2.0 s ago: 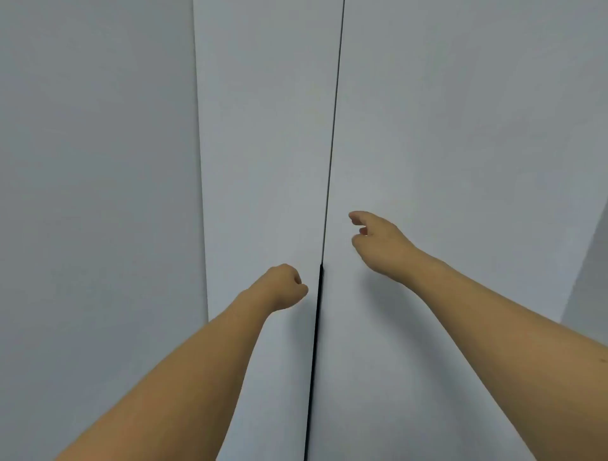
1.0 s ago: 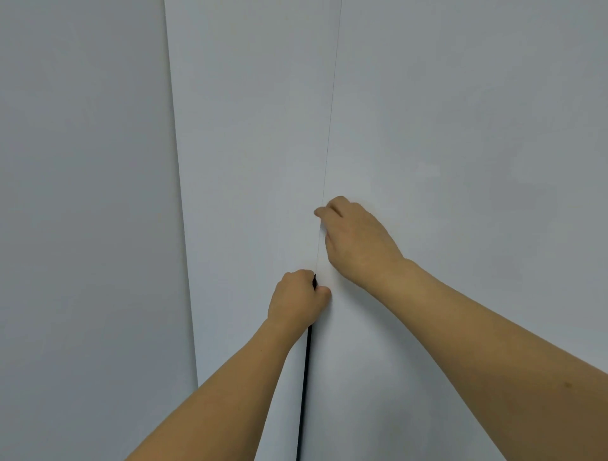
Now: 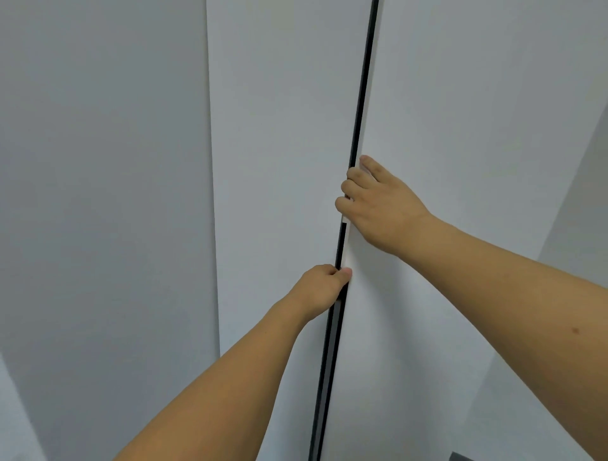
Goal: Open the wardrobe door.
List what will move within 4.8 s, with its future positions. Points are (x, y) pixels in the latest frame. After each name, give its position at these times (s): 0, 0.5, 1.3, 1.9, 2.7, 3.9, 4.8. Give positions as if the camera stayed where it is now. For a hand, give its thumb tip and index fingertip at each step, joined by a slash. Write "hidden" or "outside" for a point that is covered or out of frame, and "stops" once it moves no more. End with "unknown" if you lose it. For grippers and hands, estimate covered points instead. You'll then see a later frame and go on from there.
white wardrobe door with black handle: (447, 261) (526, 336) outside outside hidden hidden hidden
plain white wardrobe door: (277, 228) (277, 228) (277, 228) (277, 228) (279, 207) (214, 230) (122, 232)
left hand: (347, 267)/(335, 285) (433, 333)/(400, 360) outside (395, 338)/(376, 312) (334, 273)/(348, 256) (212, 312)/(225, 302) (81, 293)/(98, 286)
right hand: (360, 202)/(353, 201) (450, 250)/(443, 239) outside (507, 245)/(490, 183) (346, 165)/(354, 162) (211, 175)/(223, 138) (44, 166)/(44, 141)

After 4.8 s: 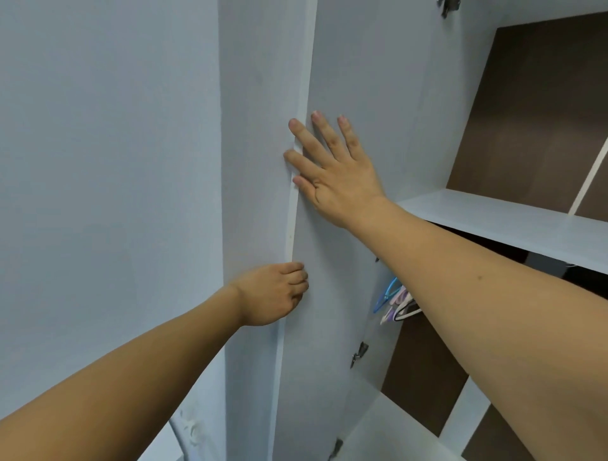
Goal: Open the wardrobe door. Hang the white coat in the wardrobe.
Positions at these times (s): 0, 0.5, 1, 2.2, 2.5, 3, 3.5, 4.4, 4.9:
plain white wardrobe door: (333, 242) (344, 248) hidden hidden hidden hidden hidden hidden hidden
left hand: (287, 296)/(296, 289) (295, 295)/(308, 278) (320, 301)/(316, 280) unknown
right hand: (298, 173)/(295, 147) (315, 189)/(318, 142) (385, 255)/(389, 209) unknown

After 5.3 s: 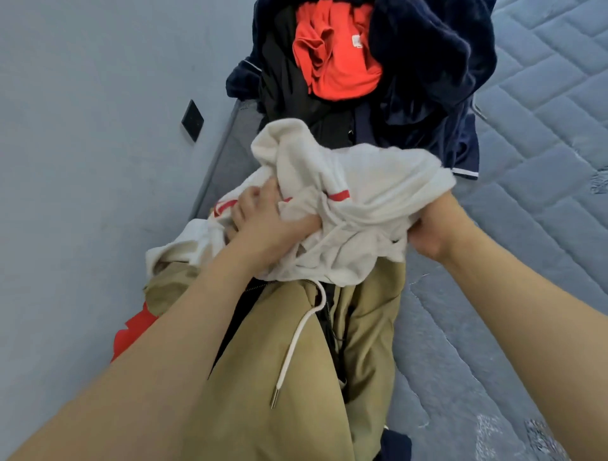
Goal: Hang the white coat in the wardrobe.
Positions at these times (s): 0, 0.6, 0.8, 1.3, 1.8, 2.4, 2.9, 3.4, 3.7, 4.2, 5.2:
white hooded coat with red stripes: (333, 204) (476, 246) (541, 299) outside hidden hidden hidden hidden hidden hidden hidden
left hand: (321, 219)/(284, 184) (564, 263)/(581, 269) outside outside unknown
right hand: (405, 167)/(381, 172) outside outside outside unknown

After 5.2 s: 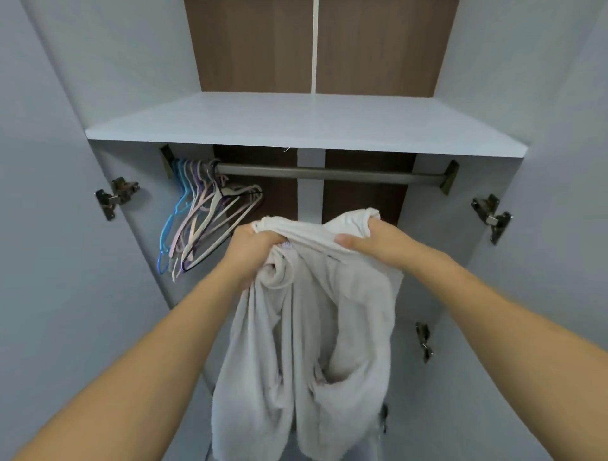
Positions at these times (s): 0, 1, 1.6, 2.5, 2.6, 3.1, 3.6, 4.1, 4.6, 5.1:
white hooded coat with red stripes: (309, 323) (261, 292) (257, 274) (303, 279) (308, 289) (342, 318) (349, 323) (346, 304) (372, 315) (353, 318)
dark purple wire hanger: (223, 223) (223, 223) (223, 223) (238, 214) (247, 217) (265, 267) (312, 283) (351, 228) (363, 218) (375, 252)
left hand: (286, 242)/(291, 231) (247, 281)/(252, 283) (204, 223)/(207, 222) (231, 207)/(233, 206) (234, 210)/(235, 209) (248, 254)/(243, 265) (301, 268)/(296, 279) (276, 249)/(260, 220) (315, 322)/(320, 323) (270, 217)/(277, 218)
right hand: (332, 234)/(342, 226) (288, 204)/(288, 218) (273, 222)/(272, 221) (338, 208)/(337, 213) (343, 210)/(348, 219) (369, 233)/(383, 238) (353, 221)/(357, 234) (359, 203)/(383, 216) (374, 192)/(395, 207) (396, 226)/(421, 243)

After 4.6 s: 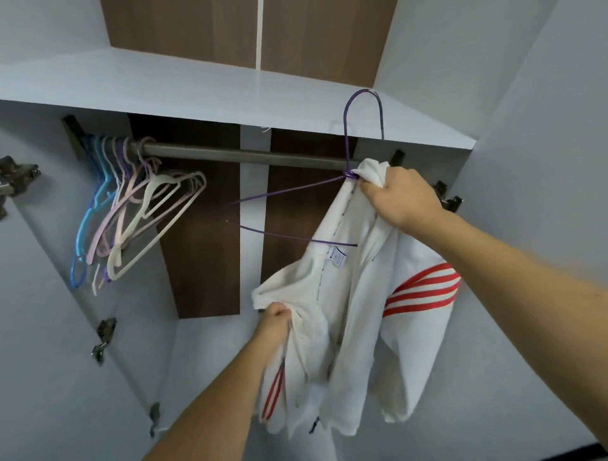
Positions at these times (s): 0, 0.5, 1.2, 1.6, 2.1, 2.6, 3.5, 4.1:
white hooded coat with red stripes: (356, 299) (344, 305) (346, 259) (351, 252) (358, 297) (373, 328) (368, 290) (376, 281)
dark purple wire hanger: (344, 204) (372, 239) (422, 118) (405, 121) (398, 163) (412, 200) (456, 186) (478, 167)
left hand: (289, 314)/(293, 314) (241, 206)/(248, 207) (358, 116)/(382, 115) (338, 118)/(346, 91) (369, 291)/(323, 263) (288, 323)/(293, 322) (328, 210)/(328, 215) (355, 195)/(356, 181)
right hand: (360, 177)/(380, 192) (381, 211)/(404, 226) (344, 191)/(376, 173) (364, 153)/(369, 162) (367, 189)/(373, 191) (398, 228)/(391, 225) (423, 217)/(441, 181) (434, 218)/(413, 208)

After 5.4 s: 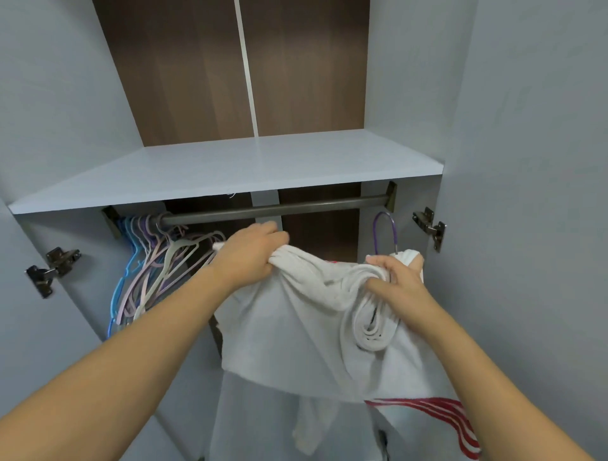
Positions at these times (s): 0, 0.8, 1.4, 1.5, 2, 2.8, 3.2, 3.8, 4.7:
white hooded coat with red stripes: (337, 333) (358, 327) (361, 338) (360, 345) (363, 349) (360, 342) (351, 359) (356, 350) (369, 334)
dark purple wire hanger: (380, 242) (379, 242) (381, 257) (375, 258) (384, 263) (386, 267) (392, 268) (397, 255) (404, 246)
left hand: (273, 255)/(277, 254) (296, 244)/(311, 243) (322, 258)/(318, 256) (325, 243)/(324, 256) (305, 268)/(321, 254) (312, 257)/(323, 237) (329, 243)/(343, 238) (305, 244)/(327, 238) (358, 244)/(366, 238)
right hand: (363, 278)/(361, 265) (365, 283)/(368, 277) (367, 290)/(365, 285) (364, 289)/(362, 284) (366, 286)/(372, 276) (360, 296)/(374, 277) (374, 279)/(368, 278) (382, 271)/(374, 271) (384, 263)/(384, 241)

